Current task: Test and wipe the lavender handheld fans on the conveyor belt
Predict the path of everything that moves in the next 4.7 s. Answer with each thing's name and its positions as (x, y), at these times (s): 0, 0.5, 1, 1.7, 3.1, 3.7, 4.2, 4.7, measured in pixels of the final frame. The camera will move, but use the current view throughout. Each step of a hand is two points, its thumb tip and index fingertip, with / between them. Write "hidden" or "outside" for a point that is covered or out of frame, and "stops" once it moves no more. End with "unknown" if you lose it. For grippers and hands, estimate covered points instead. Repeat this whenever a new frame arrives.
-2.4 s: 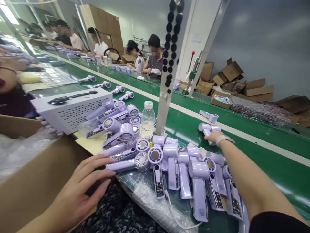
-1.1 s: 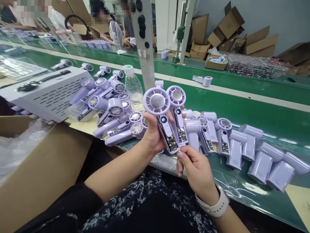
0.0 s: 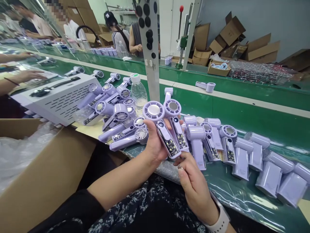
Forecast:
lavender handheld fan: (160, 127) (165, 138) (143, 132) (156, 141) (164, 170) (159, 154) (161, 138) (163, 132)
lavender handheld fan: (175, 122) (181, 127) (164, 126) (174, 141) (184, 178) (176, 161) (192, 140) (206, 143)
white wiping cloth: hidden hidden hidden (188, 117) (180, 144) (187, 127) (179, 138) (179, 138)
white charging cable: (177, 166) (183, 161) (181, 174) stops
left hand: (146, 118)/(169, 132) (151, 137)/(175, 144) (122, 118)/(153, 136) (141, 125)/(165, 148) (168, 138)/(175, 178) (147, 133)/(166, 162) (164, 145)/(169, 137) (172, 150)/(173, 133)
right hand: (182, 164)/(178, 172) (184, 153)/(181, 168) (199, 122)/(199, 121) (198, 126)/(198, 130) (175, 154)/(167, 140) (190, 122)/(196, 112) (190, 162)/(191, 140) (198, 156)/(196, 145)

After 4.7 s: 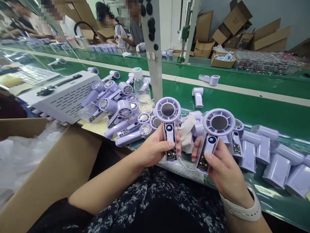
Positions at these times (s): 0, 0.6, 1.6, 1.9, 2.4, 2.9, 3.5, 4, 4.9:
lavender handheld fan: (169, 127) (168, 129) (175, 138) (176, 148) (181, 169) (182, 157) (184, 141) (190, 140) (191, 139)
lavender handheld fan: (213, 137) (204, 141) (206, 142) (192, 151) (196, 182) (203, 168) (213, 150) (220, 151) (224, 147)
left hand: (179, 144)/(178, 128) (174, 138)/(176, 130) (170, 135)/(184, 141) (168, 130)/(183, 158) (186, 144)/(203, 180) unknown
right hand: (205, 149)/(202, 139) (200, 149)/(196, 144) (204, 145)/(197, 138) (206, 148)/(203, 139) (185, 155)/(181, 148) (217, 138)/(208, 127) (221, 158)/(208, 140) (228, 140)/(208, 148) (230, 144)/(220, 133)

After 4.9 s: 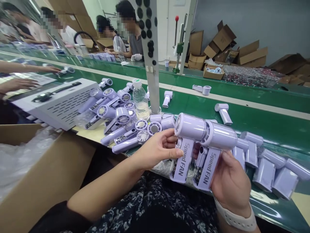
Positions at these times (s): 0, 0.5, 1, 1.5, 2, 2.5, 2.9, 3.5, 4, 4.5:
lavender handheld fan: (186, 144) (176, 145) (158, 147) outside (231, 111) hidden hidden hidden hidden hidden
lavender handheld fan: (215, 151) (224, 155) (236, 159) outside (238, 112) hidden hidden hidden hidden hidden
lavender handheld fan: (167, 98) (167, 98) (167, 98) (167, 98) (167, 98) (168, 82) (169, 106) (171, 125) (200, 123) (190, 124)
lavender handheld fan: hidden hidden hidden (160, 90) (160, 90) (169, 97) (155, 119) (156, 129) (181, 129) (170, 132)
white charging cable: hidden (175, 169) (175, 169) (175, 169) (175, 169) (177, 167) (179, 166) (182, 163) (190, 159) (184, 161)

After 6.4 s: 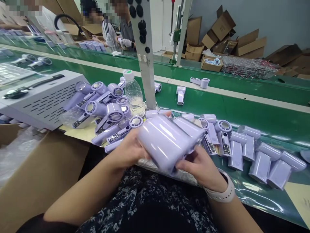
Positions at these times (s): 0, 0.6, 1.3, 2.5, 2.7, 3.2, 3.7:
lavender handheld fan: (189, 135) (199, 141) (196, 144) (201, 152) (205, 155) (209, 156) (211, 155)
lavender handheld fan: (162, 142) (165, 134) (165, 135) (175, 144) (177, 146) (178, 148) (186, 150)
left hand: (158, 151)/(161, 129) (173, 153)/(170, 141) (171, 145)/(173, 138) (175, 144)/(170, 140) (171, 136)/(170, 139) (180, 147)/(186, 147) (183, 167)/(180, 135)
right hand: (174, 157)/(172, 142) (193, 152)/(188, 144) (195, 149)/(187, 145) (210, 149)/(197, 148) (215, 151)/(204, 151) (216, 145)/(202, 149) (214, 146)/(209, 137)

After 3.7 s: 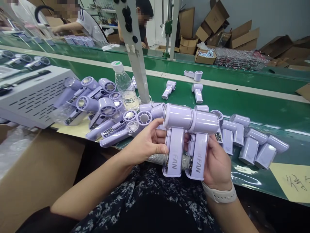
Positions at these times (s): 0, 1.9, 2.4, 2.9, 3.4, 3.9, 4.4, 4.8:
lavender handheld fan: (201, 140) (281, 119) hidden hidden hidden hidden hidden hidden
lavender handheld fan: (176, 137) (264, 109) hidden hidden hidden hidden hidden hidden
lavender handheld fan: (169, 89) (169, 89) (169, 89) (173, 85) (129, 106) (136, 109) (179, 110) (167, 113)
lavender handheld fan: (198, 92) (198, 92) (198, 92) (168, 68) (155, 105) (159, 106) (184, 107) (178, 109)
white charging cable: (175, 157) (175, 157) (175, 157) (175, 157) (175, 157) (174, 147) (183, 146) (180, 148)
left hand: (172, 151)/(172, 124) (175, 133)/(186, 122) unknown
right hand: (203, 133)/(199, 124) (261, 127)/(290, 110) (246, 103)/(246, 104) (175, 94)/(179, 94) (152, 137)/(157, 121) (173, 147)/(168, 146) (183, 144)/(181, 153) (176, 147)/(173, 154)

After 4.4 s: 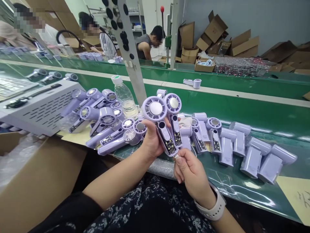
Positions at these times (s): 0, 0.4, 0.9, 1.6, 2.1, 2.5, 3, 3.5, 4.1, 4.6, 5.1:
lavender handheld fan: (160, 123) (146, 126) (133, 128) (134, 130) (102, 123) (117, 143) (102, 142) (118, 136) (132, 131) (134, 132) (138, 134)
lavender handheld fan: (174, 117) (163, 120) (155, 122) (155, 122) (137, 117) (141, 148) (133, 143) (164, 133) (165, 138) (164, 139) (171, 141)
white wiping cloth: (185, 123) (185, 123) (185, 123) (185, 123) (175, 130) (169, 129) (182, 115) (175, 124) (163, 139) stops
white charging cable: (176, 157) (173, 158) (169, 158) (170, 155) (165, 169) stops
left hand: (143, 117)/(169, 128) (137, 120)/(164, 130) (130, 121)/(157, 134) (128, 131)/(159, 138) (108, 123)/(143, 130) (118, 136)/(151, 157) (116, 130)/(146, 152) unknown
right hand: (175, 155)/(175, 164) (170, 157)/(167, 164) (169, 152)/(172, 167) (171, 150)/(172, 166) (176, 128)/(177, 122) (163, 130)/(164, 115) (176, 115)/(181, 106) (166, 156)/(169, 137) (177, 149)/(175, 138) (177, 150)/(174, 141) (183, 146)/(178, 140)

